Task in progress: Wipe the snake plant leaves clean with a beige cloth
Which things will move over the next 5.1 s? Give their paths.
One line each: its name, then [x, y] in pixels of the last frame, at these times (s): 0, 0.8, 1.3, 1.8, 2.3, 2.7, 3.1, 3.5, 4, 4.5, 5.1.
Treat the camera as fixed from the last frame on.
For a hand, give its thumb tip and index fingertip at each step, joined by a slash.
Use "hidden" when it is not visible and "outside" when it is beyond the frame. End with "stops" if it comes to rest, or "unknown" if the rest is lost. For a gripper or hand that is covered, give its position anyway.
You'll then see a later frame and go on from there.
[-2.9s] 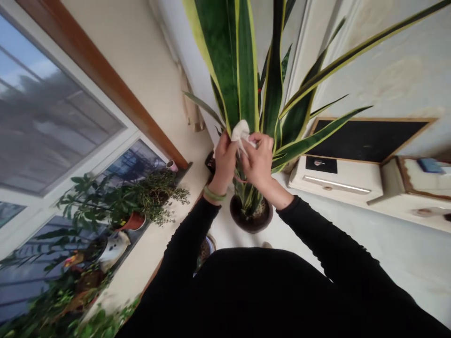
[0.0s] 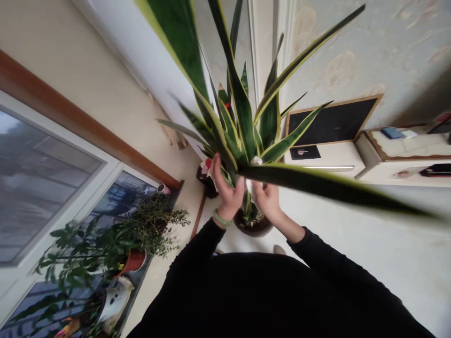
beige cloth: [256, 162] [242, 177] [247, 134] [234, 143] [236, 154] [249, 181] [243, 190] [249, 198] [243, 201] [244, 197] [258, 183]
left hand: [243, 175]/[221, 155] [239, 159]/[235, 136] [244, 156]/[239, 141] [234, 161]/[239, 159] [233, 162]/[235, 153] [237, 163]/[238, 157] [239, 162]/[241, 157] [237, 171]/[237, 170] [239, 189]/[242, 186] [240, 197]/[242, 189] [250, 192]/[257, 181]
right hand: [254, 180]/[252, 174] [240, 184]/[237, 174] [249, 144]/[242, 130] [241, 151]/[233, 137] [240, 160]/[234, 150] [245, 187]/[240, 183] [244, 195]/[240, 190] [259, 204]/[257, 202] [247, 205]/[244, 201] [246, 198]/[246, 195] [258, 187]/[259, 181]

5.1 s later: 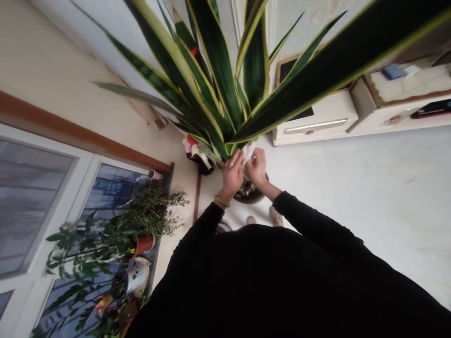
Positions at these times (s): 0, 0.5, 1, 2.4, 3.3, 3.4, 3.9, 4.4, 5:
beige cloth: [247, 154] [258, 150] [253, 144] [248, 160] [229, 178] [233, 171] [241, 186] [236, 175] [218, 154]
left hand: [240, 165]/[245, 153] [243, 154]/[243, 144] [243, 153]/[240, 144] unknown
right hand: [248, 159]/[248, 152] [259, 152]/[258, 146] [253, 148]/[249, 144] [250, 162]/[253, 158] [243, 180]/[246, 179] [243, 175]/[247, 172] [243, 173]/[249, 171] [243, 176]/[247, 173] [235, 177]/[242, 173]

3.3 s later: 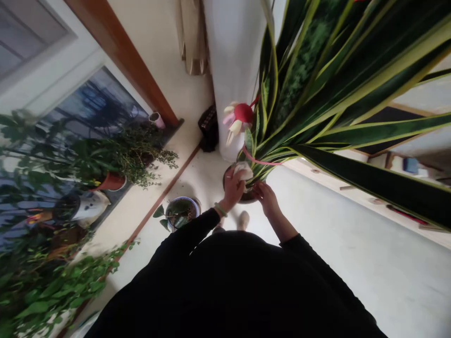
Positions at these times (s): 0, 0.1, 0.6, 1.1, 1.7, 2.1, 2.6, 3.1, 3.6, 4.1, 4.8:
beige cloth: [243, 172] [252, 168] [243, 184] [250, 173] [255, 143] [250, 152] [270, 139] [277, 126] [300, 118] [257, 160] [250, 150]
left hand: [243, 180]/[247, 171] [250, 177]/[254, 167] [243, 186]/[247, 182] [248, 174]/[251, 168] [252, 152]/[259, 139] [250, 158]/[258, 149] [268, 155]/[277, 129] [278, 146]/[286, 113] [285, 138]/[316, 127] [248, 170]/[261, 165] [244, 160]/[249, 143]
right hand: [257, 183]/[257, 182] [261, 178]/[262, 176] [259, 174]/[263, 176] [259, 178]/[261, 176] [256, 176]/[260, 174] [262, 162]/[270, 158] [269, 155]/[290, 142] [273, 105]/[325, 54] [298, 100]/[367, 37] [254, 135]/[288, 106] [267, 120]/[275, 121]

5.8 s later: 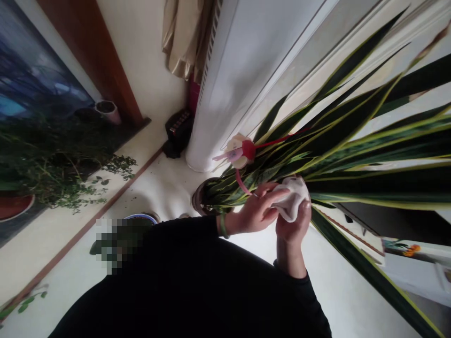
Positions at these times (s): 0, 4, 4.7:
beige cloth: [290, 197] [302, 154] [266, 178]
right hand: [301, 198]/[295, 178] [301, 166]/[312, 136] [268, 184]/[266, 166]

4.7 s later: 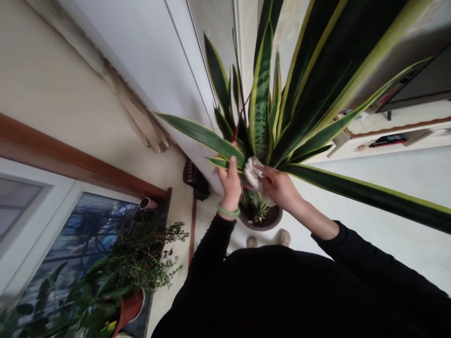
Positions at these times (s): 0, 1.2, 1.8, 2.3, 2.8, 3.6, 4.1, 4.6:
beige cloth: [254, 173] [251, 176] [252, 176] [249, 178] [257, 196] [259, 189] [241, 181] [229, 174]
left hand: [234, 153]/[236, 150] [234, 155]/[232, 147] [229, 160]/[229, 153] [229, 160]/[230, 158] [237, 159]/[237, 162] [243, 173]/[244, 182] [224, 167]/[223, 162] [212, 157]/[222, 157]
right hand: [259, 176]/[246, 164] [254, 179]/[251, 170] [249, 183]/[253, 173] [258, 191]/[245, 175] [266, 199]/[252, 190] [266, 196]/[254, 185] [250, 185]/[232, 170] [241, 178]/[220, 164]

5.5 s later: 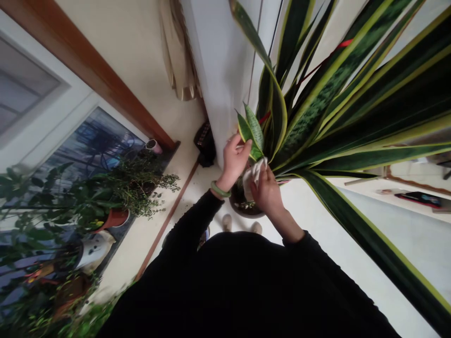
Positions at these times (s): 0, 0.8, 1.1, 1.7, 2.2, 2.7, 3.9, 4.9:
beige cloth: [253, 176] [261, 185] [259, 199] [255, 190] [268, 171] hidden [244, 165] hidden
left hand: [254, 133]/[251, 137] [254, 164]/[249, 159] [261, 208]/[254, 189] [255, 198]/[254, 189] [265, 180]/[265, 171] unknown
right hand: [249, 179]/[259, 161] [263, 188]/[264, 178] [259, 202]/[261, 194] [263, 206]/[267, 202] [269, 206]/[273, 202] [271, 205]/[274, 203] [266, 197]/[268, 195] [264, 198]/[268, 196]

